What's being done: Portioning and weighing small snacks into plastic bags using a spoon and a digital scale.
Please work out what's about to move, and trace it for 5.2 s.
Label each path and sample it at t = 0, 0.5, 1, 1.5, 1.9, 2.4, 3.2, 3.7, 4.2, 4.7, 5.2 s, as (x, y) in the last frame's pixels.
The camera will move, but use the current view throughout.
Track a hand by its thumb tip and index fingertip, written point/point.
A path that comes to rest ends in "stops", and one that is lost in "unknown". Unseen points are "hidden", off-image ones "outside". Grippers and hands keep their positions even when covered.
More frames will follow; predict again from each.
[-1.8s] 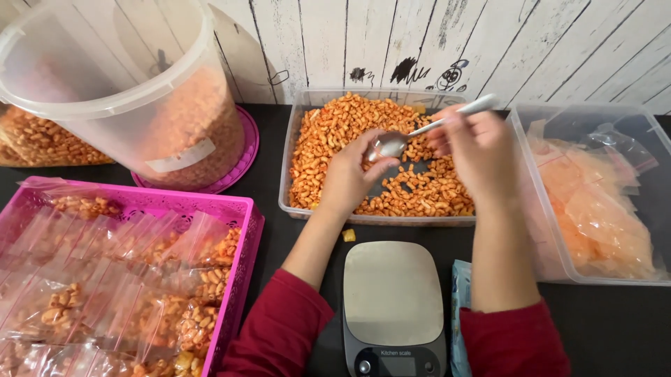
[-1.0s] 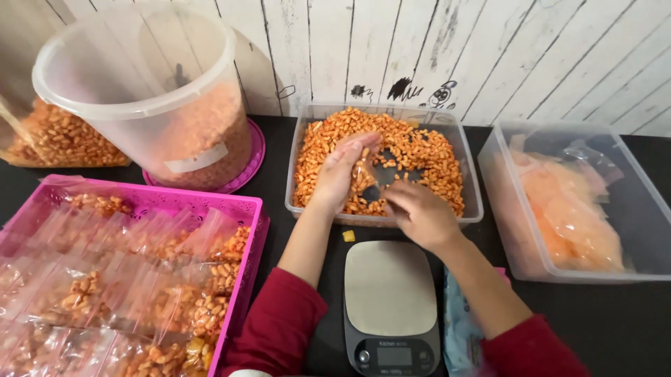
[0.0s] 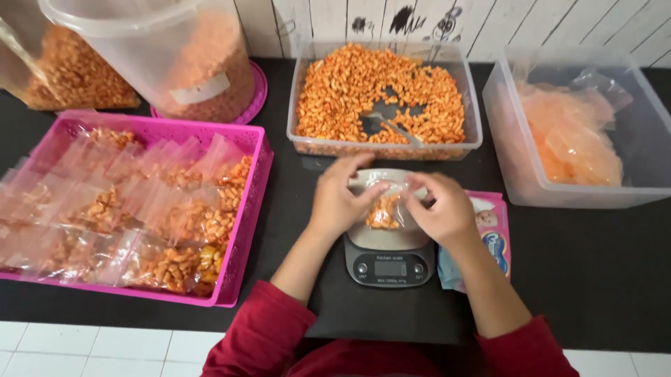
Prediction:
small zip bag for snacks: (385, 207) (384, 206) (385, 212) (328, 182) (214, 185) (54, 146) (48, 161) (44, 176) stops
small zip bag for snacks: hidden hidden hidden hidden hidden hidden hidden hidden hidden (582, 134) (574, 108)
left hand: (389, 186)/(374, 155) (367, 170)/(356, 149) (377, 179)/(376, 161) (339, 192)/(335, 178) (202, 185)/(189, 170) (32, 138)/(23, 131) (3, 149)/outside (263, 116)/(244, 93) (544, 134)/(540, 118) (558, 135)/(567, 115) (573, 111)/(566, 83)
right hand: (406, 198)/(407, 180) (423, 184)/(423, 170) (407, 187)/(414, 166) (347, 163)/(345, 155) (221, 172)/(218, 162) (60, 129)/(51, 121) (68, 138)/(48, 140) (309, 100)/(298, 88) (552, 141)/(559, 129) (612, 130)/(603, 128) (613, 126)/(607, 105)

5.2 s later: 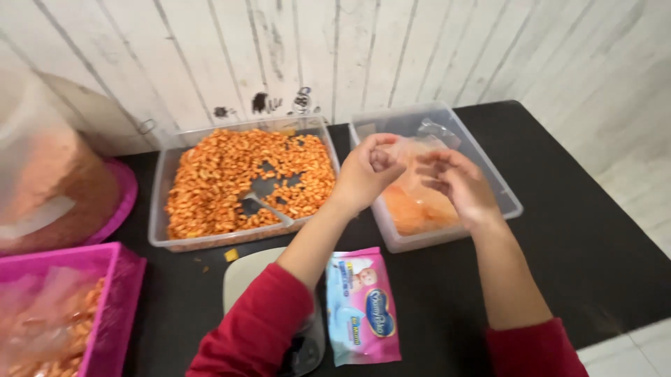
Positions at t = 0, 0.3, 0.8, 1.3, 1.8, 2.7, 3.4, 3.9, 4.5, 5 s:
metal spoon: (267, 207) (267, 207) (267, 207) (267, 207) (268, 202) (262, 168) (232, 153) (266, 170) (285, 149) (244, 147)
small zip bag for snacks: (407, 162) (323, 161) (223, 169) (230, 176) (184, 165) (189, 166) (209, 174) (205, 168) (209, 172) (216, 176)
left hand: (404, 167)/(396, 143) (316, 162)/(310, 140) (233, 165)/(219, 175) (254, 188)/(235, 154) (210, 164)/(182, 146) (218, 169)/(185, 145) (238, 184)/(213, 152) (231, 178)/(205, 151) (235, 182)/(210, 153) (240, 186)/(219, 155)
right hand: (439, 173)/(430, 156) (335, 172)/(334, 162) (234, 161)/(223, 156) (237, 171)/(227, 168) (265, 203)/(260, 204) (263, 156)/(257, 166) (225, 148)/(226, 150) (262, 159)/(261, 166) (292, 130)/(290, 136) (231, 141)/(236, 147)

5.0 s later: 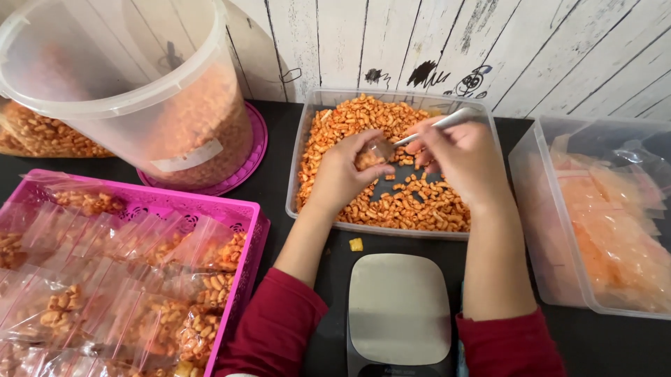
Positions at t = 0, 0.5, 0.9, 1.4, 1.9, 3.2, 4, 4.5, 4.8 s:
metal spoon: (421, 133) (464, 118) (424, 199) (415, 206) stops
small zip bag for snacks: (372, 156) (361, 160) (382, 170) (399, 231) (401, 318) (369, 303) outside outside (7, 239)
left hand: (397, 176)/(383, 132) (355, 129)/(375, 118) (388, 147)/(400, 140) (396, 211)/(391, 195) (392, 294)/(389, 286) (381, 323)/(372, 282) outside outside outside
right hand: (422, 126)/(417, 132) (483, 106)/(468, 112) (427, 206)/(421, 197) (420, 256)/(427, 213) (422, 288)/(420, 280) (403, 289)/(402, 284) outside (14, 208)/outside (33, 225)/(16, 223)

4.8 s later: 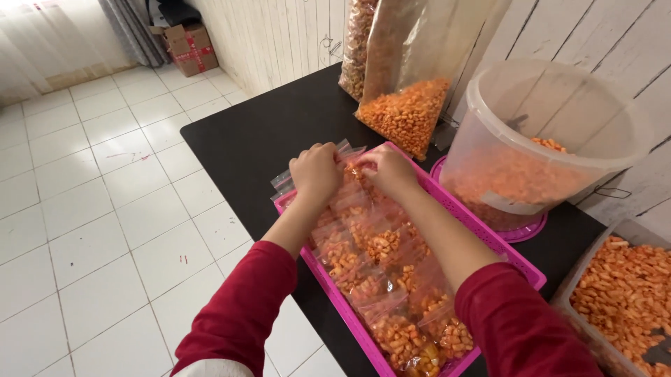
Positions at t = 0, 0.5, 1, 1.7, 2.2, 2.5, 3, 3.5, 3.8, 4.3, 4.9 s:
left hand: (342, 166)/(334, 162) (405, 167)/(388, 151) outside outside outside outside outside outside outside outside outside
right hand: (364, 170)/(357, 163) (440, 177)/(432, 166) outside outside outside outside outside outside outside outside outside

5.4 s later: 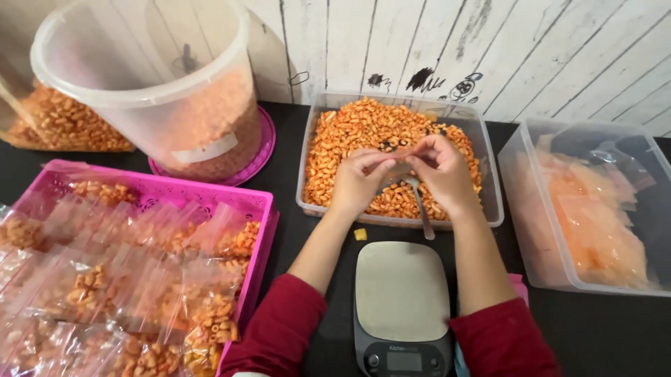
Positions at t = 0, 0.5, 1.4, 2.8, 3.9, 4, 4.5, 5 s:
metal spoon: (420, 205) (420, 205) (445, 157) (453, 147) (456, 150) (451, 152) (431, 162) (412, 192)
small zip bag for snacks: (398, 165) (393, 167) (373, 164) (376, 167) (378, 166) (380, 169) (378, 166) (385, 175)
left hand: (395, 162)/(394, 154) (405, 176)/(398, 163) (398, 171)/(387, 153) (396, 176)/(386, 156) (396, 174)/(384, 157) (396, 177)/(383, 157) (396, 173)/(387, 149) (389, 158)/(396, 146)
right hand: (407, 159)/(413, 149) (403, 167)/(400, 158) (438, 150)/(433, 159) (457, 140)/(442, 142) (466, 141)/(456, 145) (451, 143)/(442, 147) (427, 162)/(419, 159) (410, 195)/(407, 185)

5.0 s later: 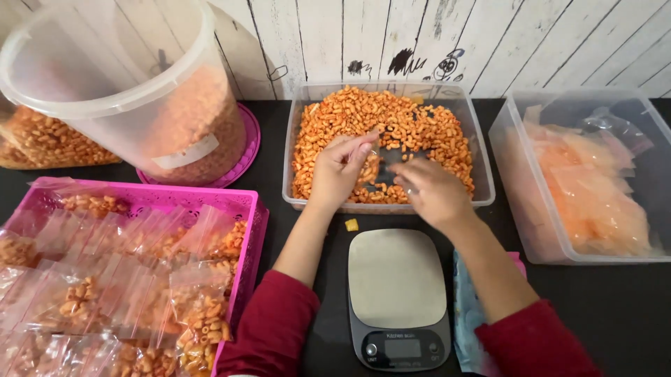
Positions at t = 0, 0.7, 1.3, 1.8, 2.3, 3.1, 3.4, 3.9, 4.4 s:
small zip bag for snacks: (368, 163) (388, 241) (394, 279) (396, 279) (394, 282) (170, 355) (144, 368) outside (136, 352)
left hand: (370, 146)/(375, 133) (400, 229)/(395, 209) (370, 253)/(369, 239) (369, 251)/(368, 240) (390, 256)/(387, 252) (161, 356)/(150, 355) (143, 367)/(121, 362) (127, 372)/(88, 367) (180, 346)/(140, 318)
right hand: (397, 182)/(393, 172) (404, 230)/(402, 215) (425, 264)/(431, 241) (432, 258)/(435, 239) (409, 268)/(410, 251) (178, 326)/(171, 317) (140, 351)/(126, 345) (183, 283)/(194, 261) (164, 303)/(151, 312)

